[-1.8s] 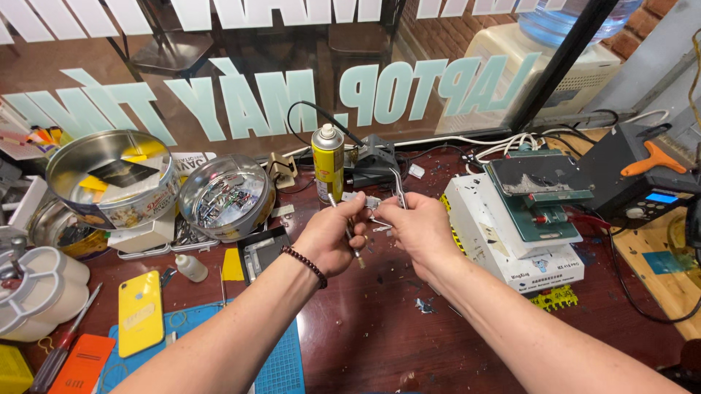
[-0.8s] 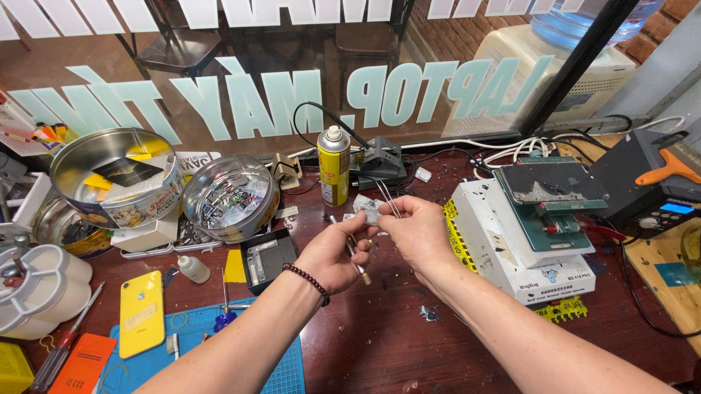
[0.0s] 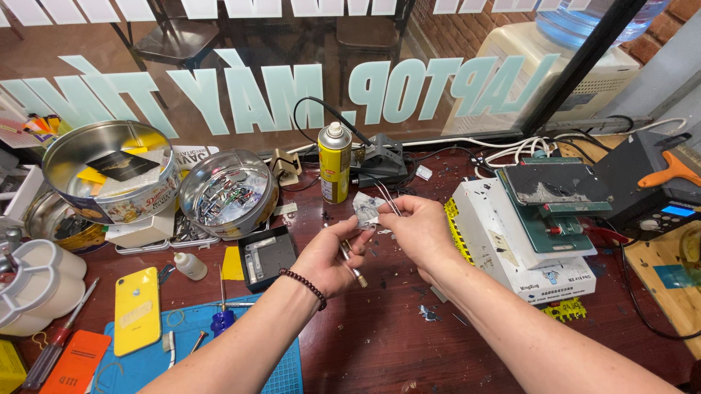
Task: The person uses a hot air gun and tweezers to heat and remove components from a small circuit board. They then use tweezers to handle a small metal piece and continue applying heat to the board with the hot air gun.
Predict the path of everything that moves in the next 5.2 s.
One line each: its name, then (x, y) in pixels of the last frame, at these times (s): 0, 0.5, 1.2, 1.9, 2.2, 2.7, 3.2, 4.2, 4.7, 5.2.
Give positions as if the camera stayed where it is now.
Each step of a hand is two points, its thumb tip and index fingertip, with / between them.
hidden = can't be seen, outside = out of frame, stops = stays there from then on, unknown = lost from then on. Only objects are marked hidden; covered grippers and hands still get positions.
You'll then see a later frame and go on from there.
metal craft knife handle: (349, 258) (301, 252) (333, 255) (343, 253) (341, 256) (342, 258) (345, 256) (266, 268) (311, 257) (351, 244)
metal tweezers: (388, 199) (407, 199) (364, 224) (392, 219) (391, 213) (385, 223) (389, 226) (397, 216) (402, 203) (416, 208)
small knife blade: hidden hidden (345, 213) (365, 222) (363, 217) (364, 220) (368, 217) (373, 235) (376, 218) (396, 218)
left hand: (353, 218)/(360, 223) (299, 216)/(307, 224) (331, 207)/(338, 218) (351, 210)/(353, 223) (348, 211)/(349, 222) (351, 215)/(352, 226) (353, 212)/(356, 224) (271, 234)/(274, 241) (321, 229)/(331, 225) (362, 225)/(374, 220)
right hand: (379, 218)/(379, 214) (397, 219)/(394, 213) (367, 239)/(352, 210) (393, 240)/(373, 225) (390, 241)/(370, 216) (386, 247)/(364, 219) (389, 249)/(369, 232) (390, 236)/(386, 234) (387, 225)/(386, 219) (402, 226)/(399, 220)

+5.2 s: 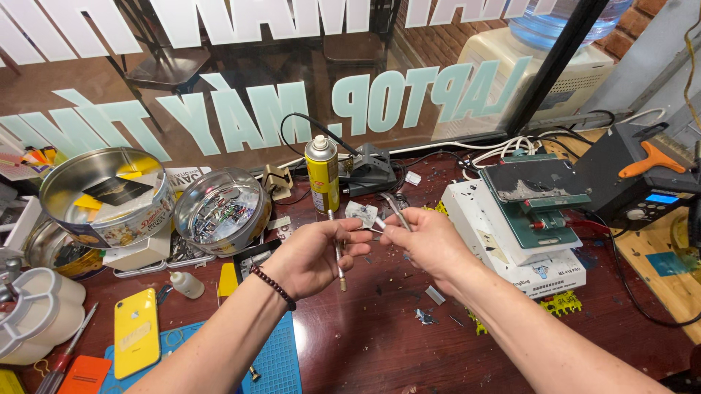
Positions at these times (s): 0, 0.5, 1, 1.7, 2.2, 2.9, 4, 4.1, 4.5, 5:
metal craft knife handle: (337, 252) (339, 254) (346, 257) stops
metal tweezers: (398, 212) (414, 188) (405, 190) (406, 189) (402, 192) (402, 200) (412, 189) (411, 191) (399, 195) (396, 194)
left hand: (347, 233)/(358, 227) (353, 230)/(361, 225) (361, 229)/(370, 228) (365, 227)/(370, 224) (368, 223)/(374, 223) (372, 225)/(379, 226) (364, 217)/(372, 239) (363, 218)/(371, 237) (366, 220)/(372, 236) (368, 218)/(375, 229)
right hand: (385, 230)/(383, 225) (398, 203)/(394, 206) (387, 205)/(391, 210) (387, 206)/(391, 209) (385, 207)/(386, 211) (386, 216)/(388, 221) (391, 205)/(395, 206) (389, 207)/(395, 207) (386, 211)/(387, 216) (384, 207)/(383, 216)

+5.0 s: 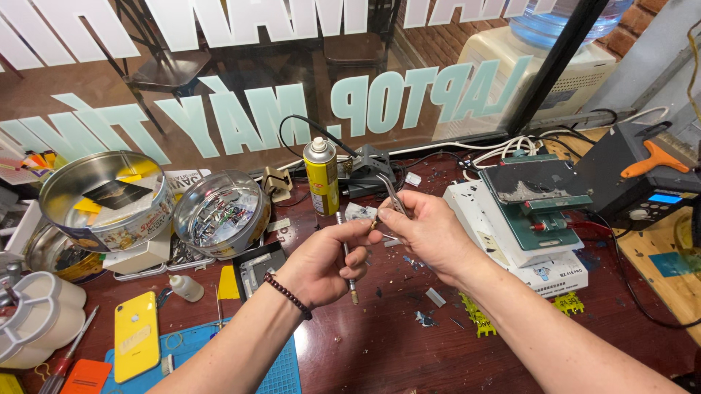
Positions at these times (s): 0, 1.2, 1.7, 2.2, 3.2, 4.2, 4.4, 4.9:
metal craft knife handle: (346, 256) (360, 237) (367, 234) (369, 238) (371, 232) (370, 235) (366, 240) (371, 237)
metal tweezers: (393, 197) (409, 197) (406, 202) (407, 205) (406, 204) stops
small knife blade: (375, 222) (391, 208) (392, 209) hidden hidden hidden hidden hidden
left hand: (366, 221)/(373, 231) (376, 236)/(383, 244) (379, 242)/(386, 243) (377, 246)/(371, 253) (384, 235)/(374, 240) (376, 239)/(372, 242) (379, 249)/(363, 228) (379, 243)/(378, 243)

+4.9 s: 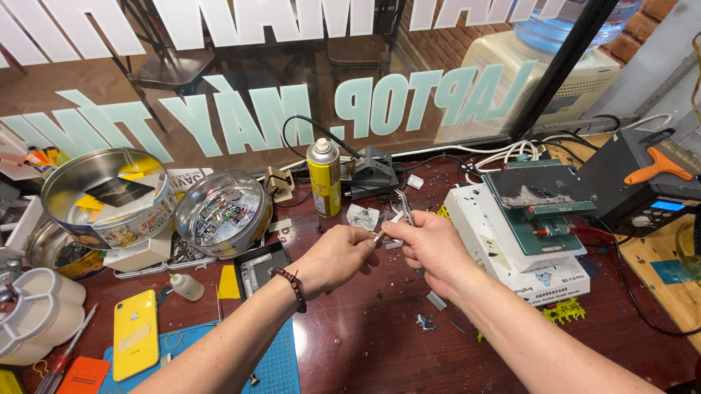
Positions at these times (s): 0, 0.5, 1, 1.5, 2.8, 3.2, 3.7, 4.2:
metal craft knife handle: (375, 240) (357, 275) (372, 255) (333, 291) (233, 301) (289, 298) (375, 267) (610, 213)
metal tweezers: (405, 209) (401, 216) (396, 224) (376, 262) (162, 384) hidden hidden hidden
small knife blade: hidden hidden hidden (315, 234) (204, 260) (253, 263) (360, 248) (602, 197)
left hand: (383, 246)/(382, 246) (377, 256)/(377, 257) (377, 261)/(370, 257) (334, 273)/(335, 263) (210, 265)/(215, 268) (261, 266)/(262, 272) (348, 234)/(352, 249) (524, 196)/(520, 209)
right hand: (387, 227)/(392, 232) (384, 231)/(389, 236) (381, 236)/(385, 249) (369, 265)/(370, 276) (277, 273)/(276, 264) (271, 286)/(268, 294) (373, 276)/(370, 287) (608, 221)/(589, 225)

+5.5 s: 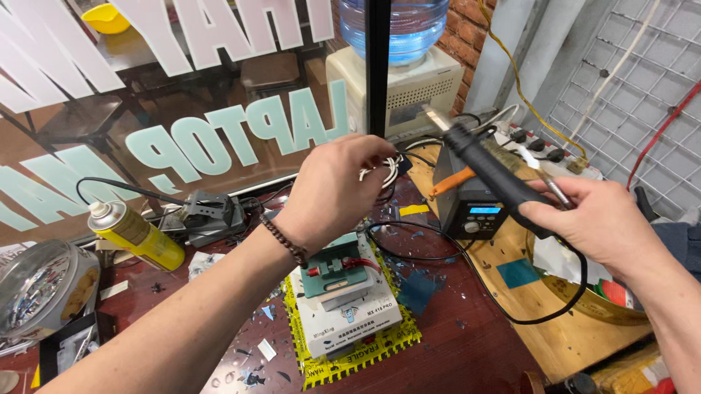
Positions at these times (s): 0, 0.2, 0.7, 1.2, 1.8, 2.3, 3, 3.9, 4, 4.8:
metal craft knife handle: (553, 188) (458, 158) (286, 130) (325, 236) (405, 208) (400, 202) (509, 159) (299, 259) (297, 259) (300, 251)
small knife blade: (401, 152) (417, 136) (253, 111) (304, 214) hidden hidden hidden (275, 246) (274, 246) (277, 237)
black hot air gun: (490, 172) (407, 177) (208, 163) (166, 189) (198, 182) (225, 170) (189, 160) (158, 194) (156, 193) (164, 190)
orange-handled brush: (460, 177) (460, 177) (460, 177) (460, 177) (399, 214) (394, 204) (478, 169) (455, 178) stops
left hand: (383, 177)/(387, 157) (357, 191)/(371, 144) (204, 210)/(194, 197) (181, 194)/(186, 202) (208, 180)/(212, 186) (234, 166)/(240, 172) (199, 154)/(207, 163) (180, 196)/(179, 199) (179, 198)/(177, 200) (187, 194)/(186, 196)
right hand: (529, 213)/(534, 192) (436, 196)/(446, 167) (287, 149)/(285, 135) (320, 244)/(329, 243) (383, 219)/(407, 223) (384, 217)/(406, 206) (483, 163)/(499, 173) (309, 268)/(310, 257) (308, 269)/(308, 257) (313, 258)/(313, 251)

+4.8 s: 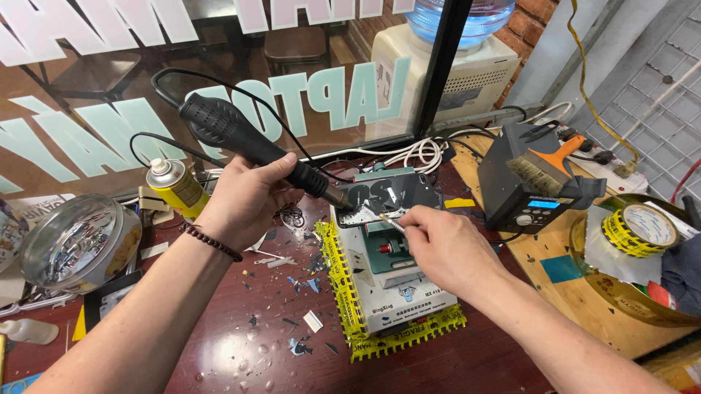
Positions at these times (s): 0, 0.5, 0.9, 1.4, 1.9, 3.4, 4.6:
metal craft knife handle: (394, 224) (384, 228) (384, 225) (385, 225) (386, 227) (367, 229) (379, 234)
small knife blade: (370, 209) (366, 218) (367, 217) (369, 217) (369, 218) (353, 215) (359, 221)
black hot air gun: (261, 150) (261, 149) (259, 146) (271, 136) (273, 134) (271, 140) (240, 144)
left hand: (290, 156)/(285, 159) (291, 155)/(285, 157) (292, 155)/(288, 155) (308, 156)/(300, 150) (310, 156)/(301, 149) (301, 155)/(296, 150) (277, 158)/(269, 153)
right hand: (411, 233)/(405, 226) (401, 235)/(390, 225) (395, 231)/(388, 224) (400, 226)/(390, 219) (399, 230)/(391, 223) (380, 243)/(376, 231) (395, 249)/(389, 235)

